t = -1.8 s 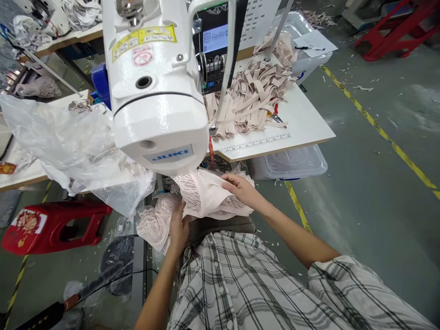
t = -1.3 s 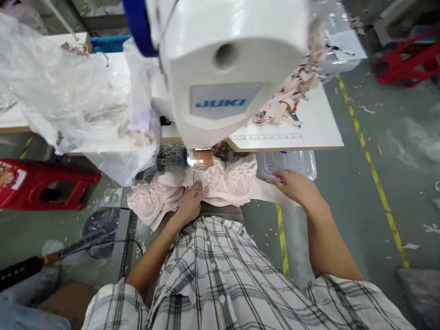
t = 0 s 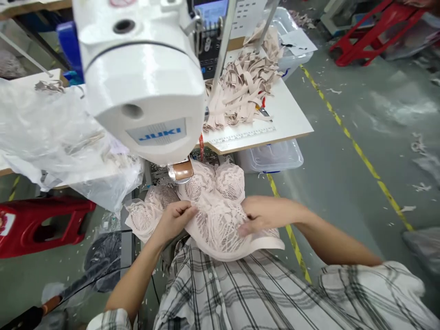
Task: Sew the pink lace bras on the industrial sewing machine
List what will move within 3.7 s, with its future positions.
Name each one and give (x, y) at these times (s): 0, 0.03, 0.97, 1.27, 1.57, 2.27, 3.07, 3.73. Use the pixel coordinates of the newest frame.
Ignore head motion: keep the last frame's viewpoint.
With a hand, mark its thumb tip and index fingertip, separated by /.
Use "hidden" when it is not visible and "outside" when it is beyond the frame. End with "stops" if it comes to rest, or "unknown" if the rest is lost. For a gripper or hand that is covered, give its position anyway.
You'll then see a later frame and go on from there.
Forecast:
pink lace bra: (220, 225) (218, 222) (196, 188) (191, 187) (194, 187) (210, 185) (189, 185) (186, 183)
left hand: (198, 208)/(189, 219) (200, 207)/(190, 219) (169, 168)/(158, 179) (163, 171)/(156, 183) (165, 170)/(161, 183) (236, 235)/(232, 202) (167, 169)/(156, 175) (160, 168)/(156, 172)

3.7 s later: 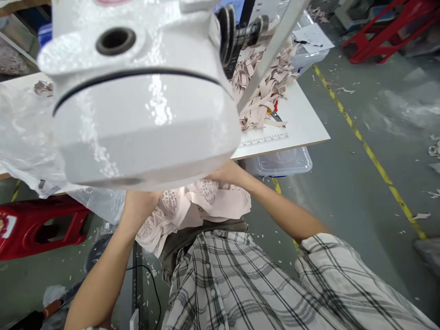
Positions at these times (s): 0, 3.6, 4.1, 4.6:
pink lace bra: (192, 196) (237, 196) stops
pink lace bra: (153, 229) (159, 222) (164, 233) (225, 234)
left hand: (164, 183)/(160, 188) (141, 226)/(137, 231) (153, 243)/(152, 257) (208, 225)/(201, 237)
right hand: (198, 177)/(198, 170) (212, 203)/(213, 187) unknown

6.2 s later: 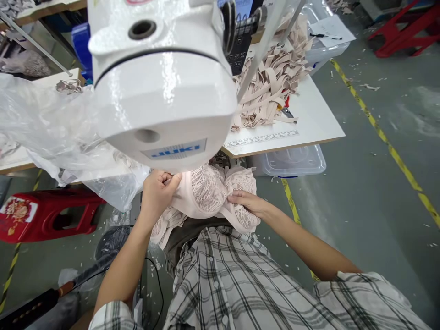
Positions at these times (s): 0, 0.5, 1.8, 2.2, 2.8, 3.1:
pink lace bra: (206, 192) (217, 192) (203, 190) (198, 192) (208, 181) (218, 204)
left hand: (179, 175)/(167, 191) (247, 246)/(255, 212) (177, 170)/(169, 176) unknown
right hand: (226, 199)/(226, 204) (245, 230)/(244, 238) (200, 169)/(200, 160) (218, 168)/(207, 164) (236, 166)/(230, 165) (234, 193)/(235, 193)

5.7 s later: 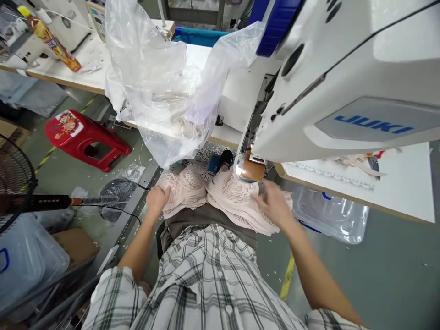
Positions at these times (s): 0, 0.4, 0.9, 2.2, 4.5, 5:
pink lace bra: (183, 190) (189, 196) (285, 232) (272, 178) (268, 177) (258, 179)
left hand: (171, 187)/(167, 192) (189, 202)/(182, 213) (249, 203)/(232, 208) (241, 156)/(228, 158) (253, 152)/(240, 147) unknown
right hand: (256, 195)/(262, 186) (216, 210)/(218, 184) (279, 253)/(297, 264) (273, 172)/(262, 156) unknown

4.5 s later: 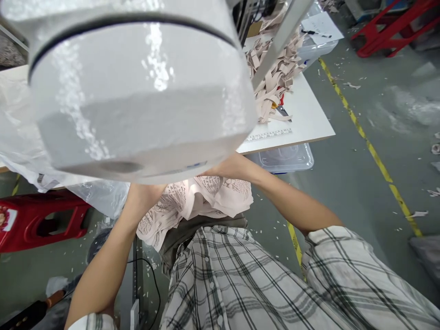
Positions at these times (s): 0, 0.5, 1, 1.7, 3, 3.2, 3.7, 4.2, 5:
pink lace bra: (197, 193) (197, 191) (203, 188) (205, 221) (196, 193) (198, 192) (221, 192) (241, 183) (241, 183)
pink lace bra: (155, 225) (155, 225) (155, 225) (155, 225) (155, 225) (155, 225) (155, 225) (159, 219) (201, 248)

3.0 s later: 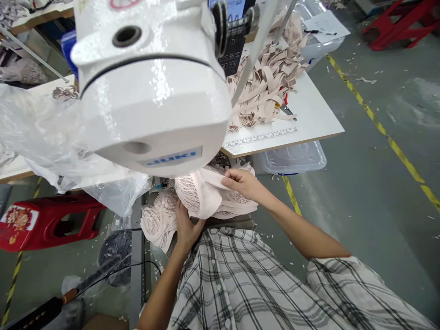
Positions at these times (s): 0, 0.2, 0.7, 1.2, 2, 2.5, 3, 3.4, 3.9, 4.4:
pink lace bra: (201, 192) (203, 191) (226, 192) (246, 183) stops
pink lace bra: (159, 220) (159, 220) (159, 220) (165, 220) (198, 248) (212, 226) (205, 193) (195, 196) (203, 196) (223, 209)
left hand: (204, 215)/(187, 197) (193, 213)/(188, 197) (188, 208)/(192, 193) (149, 222)/(147, 225) (191, 222)/(193, 230) (208, 205)/(192, 221) (180, 176)/(170, 189) (175, 180)/(159, 190) (174, 178)/(159, 191) (224, 228)/(225, 203)
right hand: (220, 179)/(230, 186) (223, 181)/(229, 187) (280, 179)/(291, 186) (216, 198)/(224, 191) (223, 269)/(248, 256) (210, 204)/(224, 209) (197, 176)/(214, 179) (211, 192)/(202, 176) (223, 205)/(220, 209) (244, 234)/(247, 243)

